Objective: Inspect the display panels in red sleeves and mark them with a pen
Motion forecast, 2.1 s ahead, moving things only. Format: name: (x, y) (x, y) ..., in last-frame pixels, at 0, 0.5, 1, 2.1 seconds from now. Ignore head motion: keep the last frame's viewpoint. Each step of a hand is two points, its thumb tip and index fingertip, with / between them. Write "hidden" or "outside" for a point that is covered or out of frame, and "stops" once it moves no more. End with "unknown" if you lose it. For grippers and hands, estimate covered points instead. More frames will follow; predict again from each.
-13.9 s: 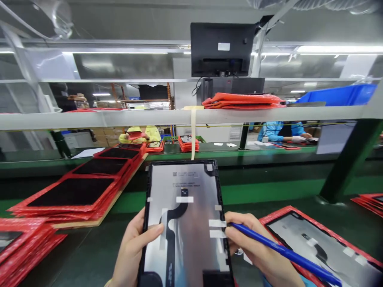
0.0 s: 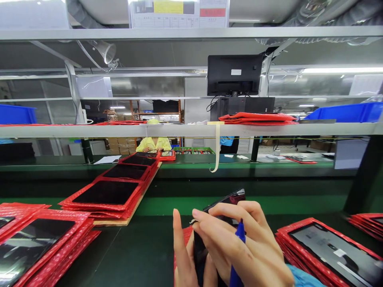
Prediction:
black display panel with silver back and protective film: (217, 235) (218, 236) (222, 252) (221, 260)
blue pen: (238, 254) (237, 254) (255, 247) (232, 264)
right hand: (211, 232)/(200, 220) (217, 243)/(199, 237) (222, 222)/(225, 218) (209, 236)/(201, 231)

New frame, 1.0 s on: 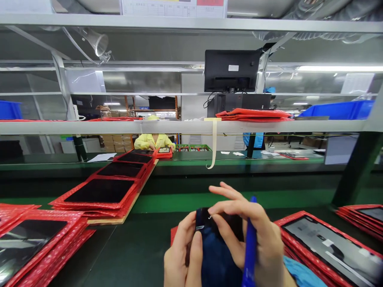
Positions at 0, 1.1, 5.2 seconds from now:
black display panel with silver back and protective film: (218, 249) (216, 257) (227, 238)
blue pen: (250, 243) (228, 260) (293, 258)
left hand: (197, 224)/(198, 212) (193, 226)/(198, 233) (237, 113)/(225, 105)
right hand: (217, 218)/(221, 214) (205, 233)/(197, 228) (272, 226)/(257, 226)

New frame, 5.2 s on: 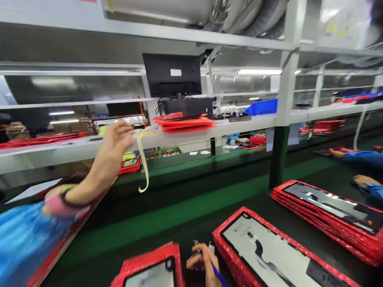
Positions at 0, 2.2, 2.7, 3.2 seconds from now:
black display panel with silver back and protective film: (153, 277) (115, 283) (113, 277) (107, 263)
left hand: (132, 133)/(128, 122) (79, 273)/(84, 235) (69, 277)/(67, 240) (66, 268)/(70, 241)

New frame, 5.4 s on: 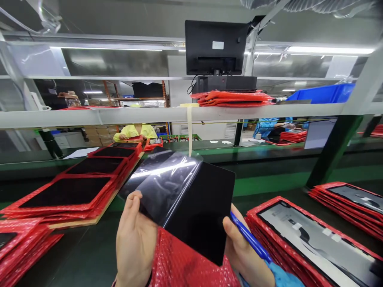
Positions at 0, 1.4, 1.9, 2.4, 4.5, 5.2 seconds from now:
black display panel with silver back and protective film: (190, 206) (173, 220) (172, 219) (172, 219) (207, 226) (200, 229)
blue pen: (250, 238) (296, 276) (276, 265) (243, 268) (264, 224) (266, 219)
right hand: (223, 218)/(210, 191) (232, 242)/(223, 246) (221, 241)/(222, 255) (201, 250)/(200, 251) (238, 204)/(247, 199) (238, 196)/(245, 205)

